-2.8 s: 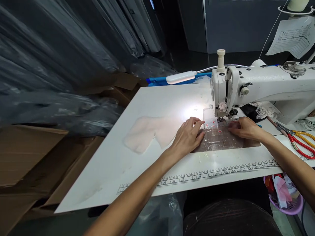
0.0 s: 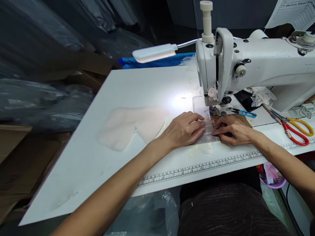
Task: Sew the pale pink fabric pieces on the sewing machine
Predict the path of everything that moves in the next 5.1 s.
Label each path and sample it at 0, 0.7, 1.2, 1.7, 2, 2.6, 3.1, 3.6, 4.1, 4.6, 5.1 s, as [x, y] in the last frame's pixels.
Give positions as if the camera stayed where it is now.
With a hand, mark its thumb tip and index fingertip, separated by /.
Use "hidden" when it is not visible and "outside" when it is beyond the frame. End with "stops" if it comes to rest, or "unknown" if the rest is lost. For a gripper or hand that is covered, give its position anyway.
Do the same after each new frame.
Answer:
sheer pale pink fabric piece: [208, 130] [209, 128] [209, 127] [209, 127] [208, 127] [209, 127] [208, 127] [208, 127] [206, 121] [203, 114] [207, 117]
left hand: [203, 127]/[204, 125] [207, 121]/[210, 113] [206, 121]/[211, 114] [207, 123]/[211, 114] [207, 123]/[211, 114] [208, 123]/[210, 114] [208, 128]/[211, 126] [209, 128]/[211, 121] [210, 121]/[209, 116] [202, 101]/[201, 105] [211, 127]/[211, 126]
right hand: [220, 135]/[211, 137] [217, 127]/[209, 124] [218, 128]/[208, 125] [218, 127]/[208, 126] [218, 127]/[208, 126] [218, 127]/[209, 125] [218, 126]/[209, 125] [218, 126]/[208, 124] [217, 126]/[208, 120] [224, 118]/[215, 116] [223, 119]/[214, 118]

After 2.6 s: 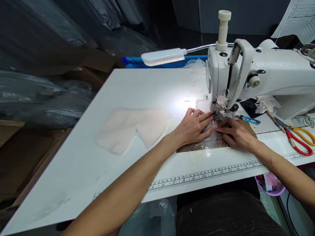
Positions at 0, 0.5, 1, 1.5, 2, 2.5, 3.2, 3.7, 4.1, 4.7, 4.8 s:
sheer pale pink fabric piece: [213, 133] [211, 133] [212, 132] [210, 126] [207, 119] [212, 122] [211, 124] [212, 124] [211, 121] stops
left hand: [212, 128]/[214, 119] [212, 134]/[215, 132] [213, 134]/[214, 127] [214, 127]/[212, 121] [206, 106]/[205, 109] [215, 133]/[215, 132] [213, 128]/[214, 126] [213, 127]/[213, 130] [215, 129]/[214, 132] stops
right hand: [223, 133]/[213, 131] [222, 132]/[213, 130] [222, 133]/[212, 130] [221, 132]/[212, 125] [229, 124]/[219, 122] [227, 125]/[218, 124] [223, 125]/[217, 124] [222, 125]/[217, 123] [224, 124]/[215, 120] [224, 127]/[214, 123] [224, 127]/[214, 123]

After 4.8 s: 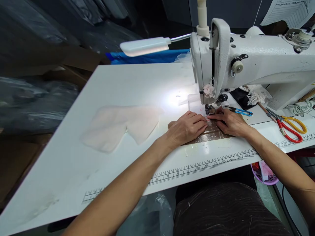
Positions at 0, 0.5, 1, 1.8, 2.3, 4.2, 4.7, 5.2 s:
sheer pale pink fabric piece: [202, 114] [201, 113] [201, 109] [197, 104] [197, 103] [187, 97] [183, 98] [195, 106]
left hand: [207, 124]/[206, 126] [207, 128]/[208, 127] [205, 128]/[206, 127] [204, 127]/[206, 118] [204, 125]/[206, 115] [181, 99]/[184, 94] [175, 102]/[182, 91] [199, 115]/[197, 102]
right hand: [216, 120]/[207, 117] [217, 121]/[207, 118] [216, 123]/[206, 118] [214, 121]/[206, 116] [218, 104]/[220, 115] unknown

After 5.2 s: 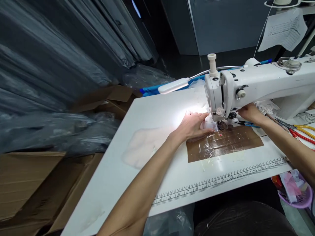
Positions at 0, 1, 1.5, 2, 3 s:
sheer pale pink fabric piece: [209, 123] [210, 126] [211, 125] [212, 124] [208, 129]
blue thread snips: [249, 124] [235, 134] [216, 125] [215, 124] [217, 127]
right hand: [236, 109]/[235, 112] [236, 135]/[239, 138] [220, 126]/[223, 134] [218, 127]/[222, 130] [217, 130]/[218, 131]

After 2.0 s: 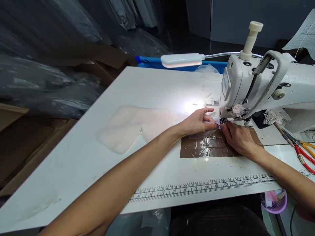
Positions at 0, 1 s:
left hand: [218, 127]/[215, 110] [210, 128]/[214, 111]

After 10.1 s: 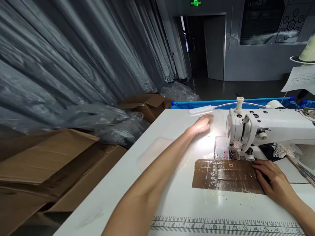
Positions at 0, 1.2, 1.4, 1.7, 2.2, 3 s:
sheer pale pink fabric piece: [157, 149] [167, 155] [175, 155] [222, 186] [238, 184] [232, 172]
blue thread snips: [261, 168] [263, 168] [264, 168] [275, 176] [275, 176] hidden
left hand: [209, 123]/[214, 121] [152, 144]/[156, 143] [166, 146]/[170, 147] [235, 215]/[241, 201] [228, 182]/[234, 176] [219, 157]/[212, 157]

